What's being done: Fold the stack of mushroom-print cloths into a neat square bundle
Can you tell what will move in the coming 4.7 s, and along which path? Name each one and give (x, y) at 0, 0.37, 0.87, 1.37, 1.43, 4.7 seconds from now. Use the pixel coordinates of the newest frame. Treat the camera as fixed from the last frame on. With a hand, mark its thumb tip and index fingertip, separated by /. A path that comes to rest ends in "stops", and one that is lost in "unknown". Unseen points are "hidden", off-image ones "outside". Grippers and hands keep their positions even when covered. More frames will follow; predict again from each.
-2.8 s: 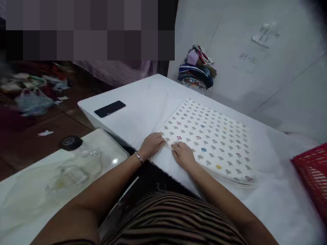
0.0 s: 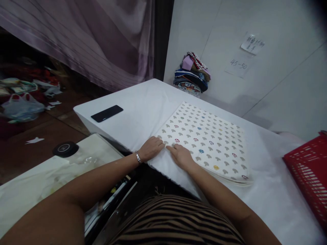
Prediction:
white mushroom-print cloth: (206, 138) (206, 138) (207, 135) (205, 133) (205, 132) (200, 134)
left hand: (163, 147)/(161, 148) (161, 145)/(161, 147) (159, 145)/(159, 146) (156, 143)/(164, 142) (155, 143)/(164, 142) (165, 131)/(165, 129)
right hand: (171, 152)/(167, 147) (171, 153)/(168, 150) (169, 151)/(168, 151) (181, 156)/(178, 154) (188, 158)/(185, 157) (248, 168)/(252, 173)

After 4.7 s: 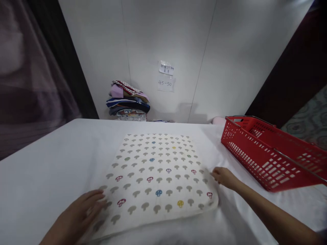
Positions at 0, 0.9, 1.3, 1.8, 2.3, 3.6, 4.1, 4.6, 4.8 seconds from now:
right hand: (209, 175)/(214, 179) (178, 136)/(177, 135) (178, 136)/(179, 137) (180, 136)/(182, 137) unknown

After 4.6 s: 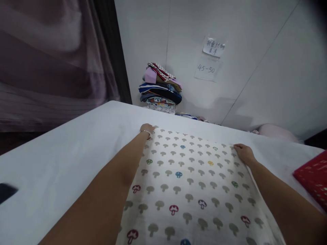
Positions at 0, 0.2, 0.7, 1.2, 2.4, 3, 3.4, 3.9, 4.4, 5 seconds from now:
white mushroom-print cloth: (184, 185) (183, 184) (185, 183) (185, 183) (185, 183) (185, 183) (185, 183) (190, 203) (189, 194) (189, 195)
left hand: (156, 128)/(154, 128) (154, 128)/(152, 127) (182, 143)/(179, 135) (182, 142)/(178, 134) (167, 144)/(164, 136) (142, 181)/(144, 164) (139, 222)/(144, 194) outside outside outside
right hand: (234, 146)/(233, 146) (233, 146)/(232, 145) (195, 146)/(194, 138) (192, 146)/(192, 138) (226, 155)/(229, 149) (247, 194)/(246, 180) (264, 228)/(257, 204) outside outside outside

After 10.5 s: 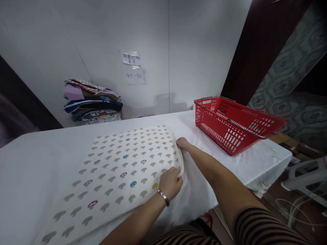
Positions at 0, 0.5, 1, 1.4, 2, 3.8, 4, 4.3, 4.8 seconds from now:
white mushroom-print cloth: (128, 163) (128, 163) (129, 163) (129, 164) (129, 163) (142, 150) (143, 138) (119, 122) (100, 60)
left hand: (179, 178)/(180, 178) (183, 183)/(184, 180) (183, 184)/(186, 181) (183, 184)/(185, 183) (187, 189)/(188, 185) (81, 167)/(88, 165) unknown
right hand: (174, 144)/(176, 145) (174, 143)/(175, 144) (173, 139)/(174, 140) (171, 133)/(171, 134) unknown

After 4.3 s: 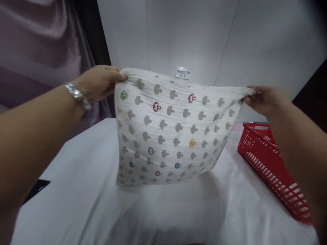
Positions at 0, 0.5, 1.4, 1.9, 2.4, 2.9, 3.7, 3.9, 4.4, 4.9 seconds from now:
white mushroom-print cloth: (174, 129) (174, 80) (168, 161) (171, 163) (171, 166) (172, 164) stops
left hand: (119, 77)/(127, 81) (109, 34)/(123, 44) (125, 193)/(129, 193) (134, 208)/(140, 201) (165, 205)/(165, 205) (165, 199)/(165, 200) (176, 203)/(178, 206) (175, 205)/(178, 206) (175, 207)/(178, 204) (176, 204)/(176, 207)
right hand: (248, 86)/(244, 89) (256, 52)/(250, 45) (222, 197)/(225, 195) (221, 202)/(221, 196) (185, 207)/(182, 206) (186, 202)/(182, 202) (185, 203)/(181, 203) (184, 207)/(180, 205) (184, 202)/(179, 200) (184, 202)/(179, 200)

